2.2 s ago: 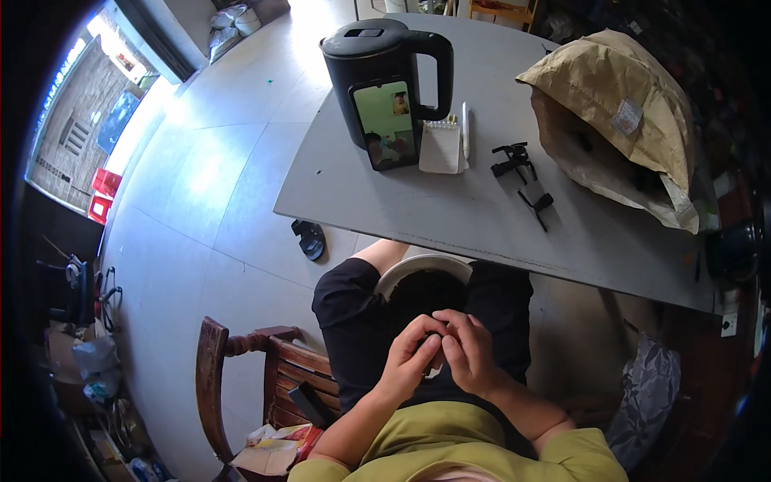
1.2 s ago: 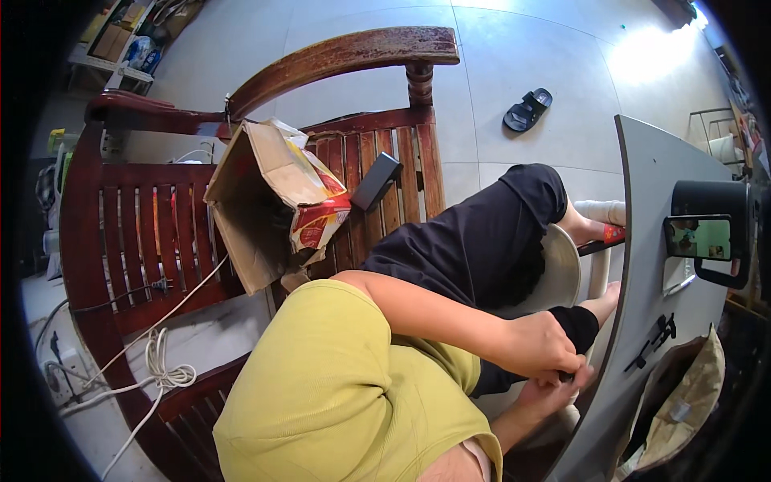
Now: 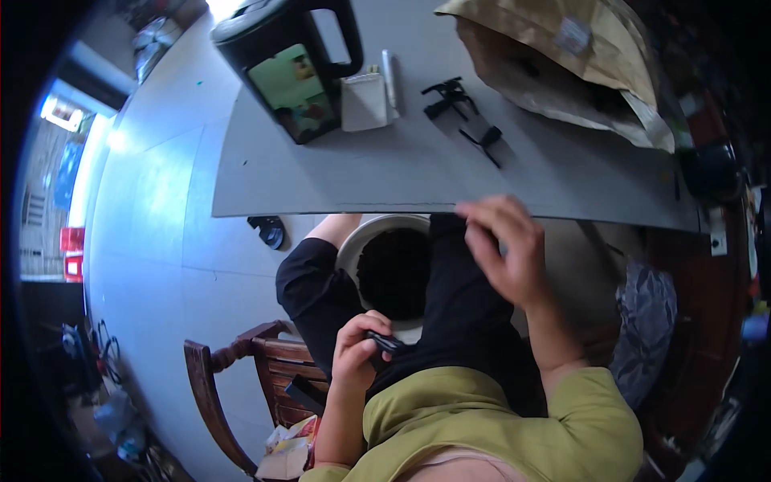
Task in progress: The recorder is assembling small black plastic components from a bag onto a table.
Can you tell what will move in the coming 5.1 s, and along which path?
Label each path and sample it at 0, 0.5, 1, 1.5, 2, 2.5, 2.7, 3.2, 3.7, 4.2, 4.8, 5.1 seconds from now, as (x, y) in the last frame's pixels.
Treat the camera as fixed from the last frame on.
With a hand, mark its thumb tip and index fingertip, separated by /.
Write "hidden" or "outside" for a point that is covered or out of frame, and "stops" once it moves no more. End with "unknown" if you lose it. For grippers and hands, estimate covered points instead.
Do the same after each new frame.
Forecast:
black plastic component: (487, 141) (433, 215) (412, 335) (417, 354) (394, 314) (408, 313) (394, 311) (380, 330) (369, 320) hidden hidden hidden
black plastic component: (449, 88) (449, 88) (449, 88) (449, 88) (449, 88) (449, 88) (449, 88) (458, 89) (489, 111) (400, 314) (409, 288) (414, 270)
left hand: (371, 345)/(387, 332) (384, 309)/(380, 304) (415, 344)/(404, 331) (421, 375)/(420, 360) (392, 322)/(391, 306) (410, 326)/(411, 310) (395, 318)/(401, 313) (393, 324)/(401, 324) (385, 319)/(390, 309) (407, 321)/(400, 303) (419, 293)/(414, 275) (413, 276)/(414, 267)
right hand: (472, 230)/(466, 205) (435, 240)/(432, 228) (418, 330)/(416, 327) (422, 371)/(422, 376) (418, 317)/(406, 285) (414, 303)/(394, 295) (403, 312)/(389, 291) (481, 101)/(474, 85) (493, 124)/(481, 116) (416, 306)/(405, 317) (426, 264)/(424, 278) (422, 264)/(419, 257)

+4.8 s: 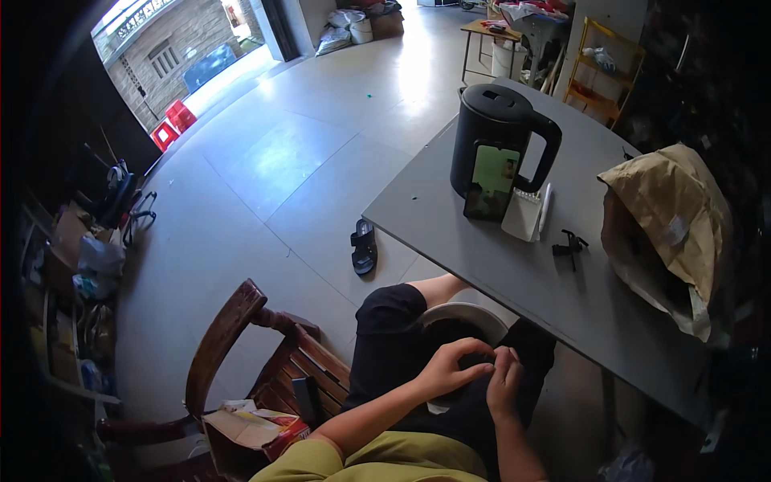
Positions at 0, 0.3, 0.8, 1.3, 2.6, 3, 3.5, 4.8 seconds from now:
black plastic component: (484, 359) (498, 347) (497, 354) (497, 360) (486, 357) (487, 370) (474, 397) hidden
black plastic component: (576, 243) (576, 243) (576, 243) (576, 243) (576, 243) (576, 243) (576, 243) (503, 337)
left hand: (490, 366)/(492, 353) (492, 352)/(494, 347) (491, 359)/(497, 352) (489, 361)/(495, 353) (480, 367)/(485, 349) (474, 388)/(486, 367) (459, 412)/(474, 393) (486, 341)/(487, 330)
right hand: (502, 350)/(491, 361) (501, 348)/(500, 343) (495, 362)/(504, 349) (493, 367)/(501, 354) (586, 385)/(567, 372) (489, 369)/(479, 365) (470, 407)/(463, 410) (510, 345)/(504, 326)

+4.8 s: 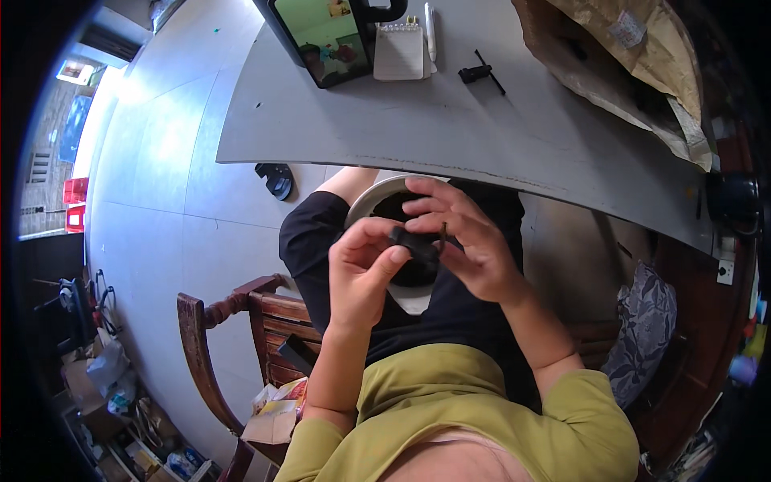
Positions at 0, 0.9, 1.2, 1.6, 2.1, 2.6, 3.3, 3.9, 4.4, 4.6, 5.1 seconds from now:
black plastic component: (418, 246) (413, 277) (430, 293) (441, 307) (421, 379) (402, 315) hidden hidden hidden hidden hidden
black plastic component: (475, 74) (475, 74) (475, 74) (475, 74) (475, 74) (475, 74) (411, 242) (415, 275) (409, 302) (423, 299) (420, 321)
left hand: (403, 252)/(400, 233) (410, 273)/(419, 271) (427, 297)/(432, 275) (445, 314)/(436, 295) (423, 374)/(431, 353) (410, 325)/(409, 299) (397, 264)/(397, 246) (412, 278)/(419, 269) (413, 286)/(419, 283) (432, 298)/(433, 277) (444, 325)/(430, 305)
right hand: (439, 245)/(422, 218) (413, 282)/(410, 249) (441, 289)/(435, 278) (443, 278)/(435, 283) (429, 372)/(421, 370) (415, 300)/(418, 285) (419, 267)/(410, 239) (415, 282)/(410, 252) (418, 301)/(409, 293) (439, 293)/(437, 283) (436, 293)/(428, 299)

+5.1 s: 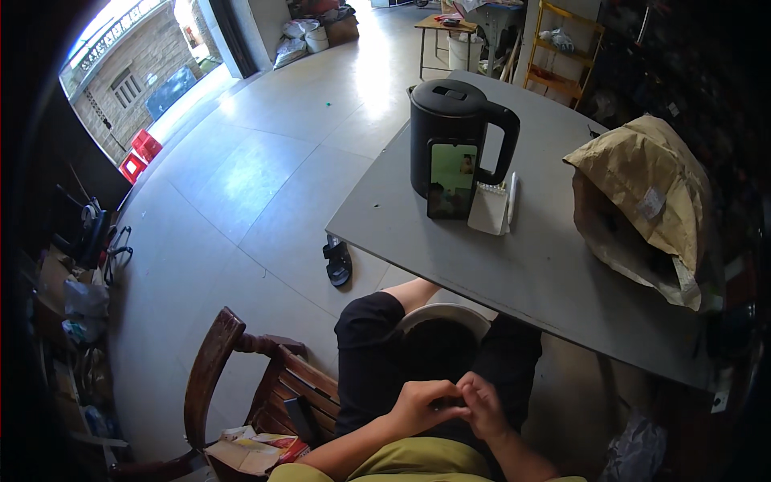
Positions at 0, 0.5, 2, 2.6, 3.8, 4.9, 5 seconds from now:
black plastic component: (453, 400) (432, 437) (461, 383) hidden hidden hidden hidden
black plastic component: hidden hidden (480, 339) (462, 367) (459, 406) (441, 413) (453, 396)
left hand: (464, 413)/(458, 396) (434, 450)/(438, 436) (440, 367)/(444, 366) (443, 370)/(444, 360) (441, 412)/(456, 402) (441, 428)/(449, 411) (458, 408)/(465, 392)
right hand: (467, 387)/(456, 393) (439, 441)/(440, 451) (474, 347)/(476, 325) (497, 350)/(464, 341) (468, 401)/(459, 400) (449, 424)/(442, 426) (470, 404)/(468, 394)

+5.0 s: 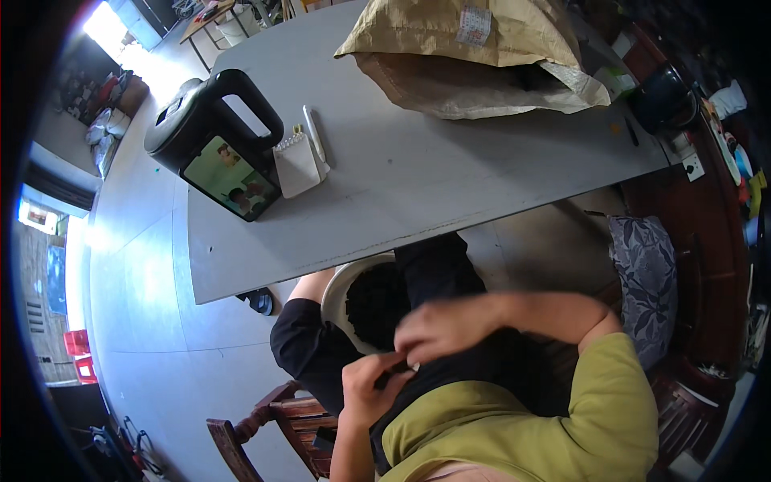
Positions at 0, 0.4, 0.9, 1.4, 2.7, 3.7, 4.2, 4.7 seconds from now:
black plastic component: (395, 368) (364, 354) (377, 334) (393, 329) hidden hidden hidden hidden
bunch of black plastic components: hidden hidden hidden (474, 85) (357, 155) stops
black plastic component: hidden hidden hidden hidden (416, 210) (373, 349) (396, 366) (406, 396)
left hand: (412, 371)/(403, 356) (381, 351)/(371, 340) (388, 337)/(380, 325) (410, 325)/(404, 317) (363, 359)/(366, 360) (371, 349)/(376, 342) (410, 373)/(389, 358) (414, 407)/(405, 390)
right hand: (414, 366)/(409, 353) (481, 98)/(492, 94) (492, 64)/(502, 46) (463, 79)/(473, 61) (430, 224)/(424, 220) (377, 354)/(363, 332) (392, 348)/(391, 350) (414, 406)/(419, 395)

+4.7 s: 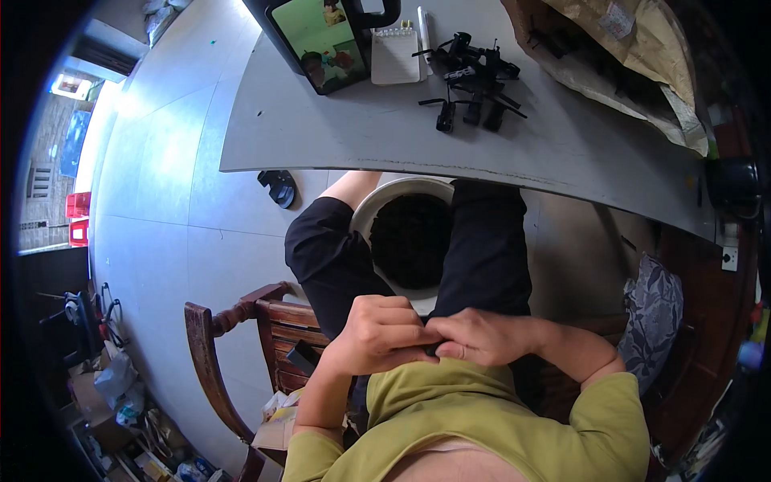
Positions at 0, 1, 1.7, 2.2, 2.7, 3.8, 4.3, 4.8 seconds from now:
black plastic component: (446, 116) (431, 272) (455, 329) (428, 328) (440, 301) (431, 309) (419, 303) (397, 285)
black plastic component: (494, 116) (494, 116) (494, 116) (494, 116) (494, 116) (494, 116) (505, 125) (561, 109)
left hand: (432, 356)/(433, 334) (406, 263)/(420, 249) (451, 328)/(454, 316) (421, 310)/(428, 302) (430, 316)/(435, 295) (426, 339)/(421, 323) (405, 299)/(411, 296) (416, 278)/(417, 275)
right hand: (435, 356)/(441, 345) (430, 265)/(414, 248) (459, 309)/(445, 300) (424, 329)/(424, 301) (449, 285)/(437, 292) (424, 336)/(427, 334) (500, 135)/(510, 124) (560, 112)/(560, 104)

